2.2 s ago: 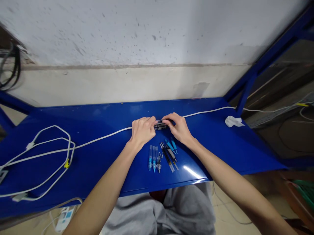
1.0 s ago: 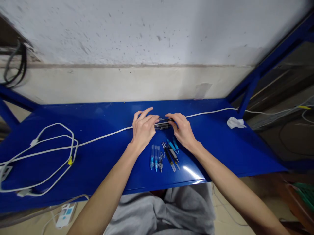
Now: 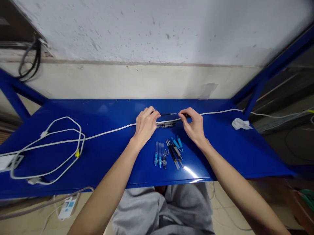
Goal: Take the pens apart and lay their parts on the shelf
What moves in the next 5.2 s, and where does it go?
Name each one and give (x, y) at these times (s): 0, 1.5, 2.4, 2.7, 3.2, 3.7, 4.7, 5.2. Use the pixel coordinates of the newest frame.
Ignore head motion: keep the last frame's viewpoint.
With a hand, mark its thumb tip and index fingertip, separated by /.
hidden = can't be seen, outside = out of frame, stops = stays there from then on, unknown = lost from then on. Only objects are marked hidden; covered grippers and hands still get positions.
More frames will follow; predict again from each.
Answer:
gray and black pen grip: (185, 116) (176, 133) (175, 142) (174, 143) (179, 143) (185, 145) stops
black ink refill: (167, 114) (168, 113) (169, 115) (169, 115) (169, 113) (170, 113) (169, 142) (170, 149)
right hand: (180, 113)/(178, 117) (164, 138)/(165, 139) (166, 152)/(167, 152) (166, 153)/(166, 151) (185, 130)/(181, 132) (174, 109)/(174, 110) (162, 139)/(164, 137) (164, 144)/(165, 140)

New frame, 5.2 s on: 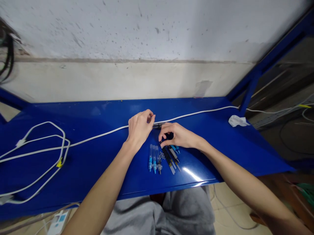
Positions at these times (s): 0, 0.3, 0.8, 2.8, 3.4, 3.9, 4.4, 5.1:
black pen with clear barrel: (149, 120) (144, 127) (147, 153) stops
left hand: (153, 116)/(153, 117) (148, 125)/(146, 128) (153, 132)/(148, 136) (147, 115)/(146, 125) (147, 115)/(146, 125) (148, 116)/(147, 123) (155, 120)/(156, 121) (150, 120)/(154, 124)
right hand: (159, 147)/(160, 143) (162, 127)/(164, 129) (232, 105)/(226, 108) unknown

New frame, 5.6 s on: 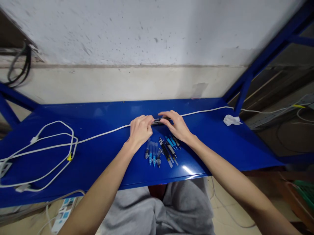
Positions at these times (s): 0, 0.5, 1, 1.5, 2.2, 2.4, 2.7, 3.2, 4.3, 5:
black pen with clear barrel: (156, 120) (157, 121) (157, 121) (158, 119) (158, 122) (156, 120) (148, 120) (147, 117) (147, 117) (149, 118)
gray and black pen grip: hidden hidden hidden hidden hidden hidden (172, 120) (169, 130) (174, 123) (176, 131)
left hand: (148, 122)/(152, 126) (150, 122)/(154, 126) (152, 121)/(155, 126) (155, 120)/(158, 121) (156, 121)/(156, 123) (153, 120)/(152, 122) (149, 118)/(149, 121) (146, 117)/(147, 120) (148, 117)/(149, 121) (150, 117)/(152, 121)
right hand: (160, 120)/(159, 118) (159, 121)/(158, 122) (161, 120)/(159, 121) (165, 119)/(160, 120) (163, 121)/(160, 122) (164, 120)/(162, 121) (166, 118)/(165, 120) (158, 133)/(157, 134) (166, 126)/(164, 128) (172, 121)/(173, 121)

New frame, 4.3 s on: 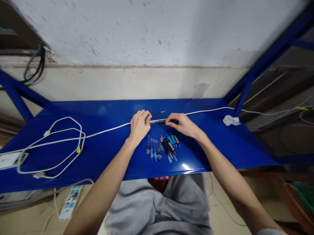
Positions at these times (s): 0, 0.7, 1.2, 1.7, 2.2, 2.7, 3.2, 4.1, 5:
black pen with clear barrel: (150, 116) (152, 116) (154, 118) (144, 121) (144, 146) stops
gray and black pen grip: (174, 121) (176, 130) stops
black ink refill: (158, 114) (160, 113) (163, 114) (171, 124) (168, 141) (167, 144) hidden hidden hidden
left hand: (150, 116)/(151, 119) (152, 115)/(154, 119) (156, 117)/(158, 119) (148, 120)/(147, 122) (149, 129)/(147, 135) (154, 111)/(152, 118) (156, 116)/(156, 119) stops
right hand: (167, 125)/(165, 126) (173, 120)/(174, 120) (170, 108)/(169, 111) (174, 109)/(174, 112) (162, 131)/(163, 132) (162, 130)/(163, 130) (165, 121)/(165, 117) (168, 159)/(163, 157) (169, 153)/(168, 152)

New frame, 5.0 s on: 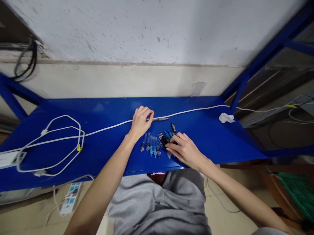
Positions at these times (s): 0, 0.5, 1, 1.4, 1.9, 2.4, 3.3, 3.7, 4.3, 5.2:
black pen with clear barrel: (158, 119) (157, 119) (159, 119) (159, 119) (158, 115) (158, 117) (159, 114) (150, 114) stops
gray and black pen grip: hidden hidden hidden hidden hidden hidden hidden (171, 114) (168, 121) (165, 133)
left hand: (154, 113)/(154, 116) (156, 118)/(157, 118) (158, 120)/(157, 120) (158, 121)/(157, 121) (155, 115)/(157, 116) (151, 118)/(155, 121) (152, 117)/(159, 114) (149, 113)/(151, 116) stops
right hand: (168, 149)/(167, 149) (163, 118)/(164, 117) (164, 118)/(163, 119) (163, 118)/(163, 119) (164, 112)/(164, 116) (160, 117)/(159, 115) (165, 115)/(160, 115) (167, 112)/(166, 114) (162, 121)/(160, 123) (159, 141)/(159, 141)

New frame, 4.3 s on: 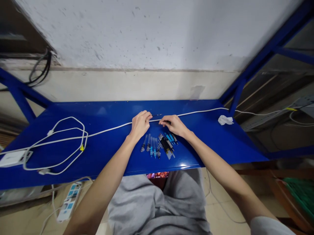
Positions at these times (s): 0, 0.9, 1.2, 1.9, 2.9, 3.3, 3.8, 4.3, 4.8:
black pen with clear barrel: (150, 116) (151, 117) (152, 116) (152, 116) (156, 119) (157, 119) (157, 123) (154, 120) (150, 118)
gray and black pen grip: (167, 122) (164, 133) (164, 134) (168, 126) (184, 137) stops
black ink refill: (156, 115) (157, 116) (157, 115) (158, 114) (162, 117) (164, 117) (163, 120) (167, 107) (165, 129)
left hand: (150, 116)/(152, 119) (151, 116)/(153, 120) (151, 116)/(153, 120) (151, 116)/(153, 120) (156, 118)/(158, 121) (158, 118)/(159, 122) (164, 122)/(165, 123) (160, 119)/(161, 115) (154, 116)/(153, 117)
right hand: (162, 123)/(160, 125) (159, 142)/(159, 142) (159, 142)/(160, 143) (163, 130)/(163, 131) (170, 124)/(171, 125) (170, 125)/(173, 129) (166, 119)/(166, 119) (175, 98)/(175, 105) (160, 123)/(162, 124)

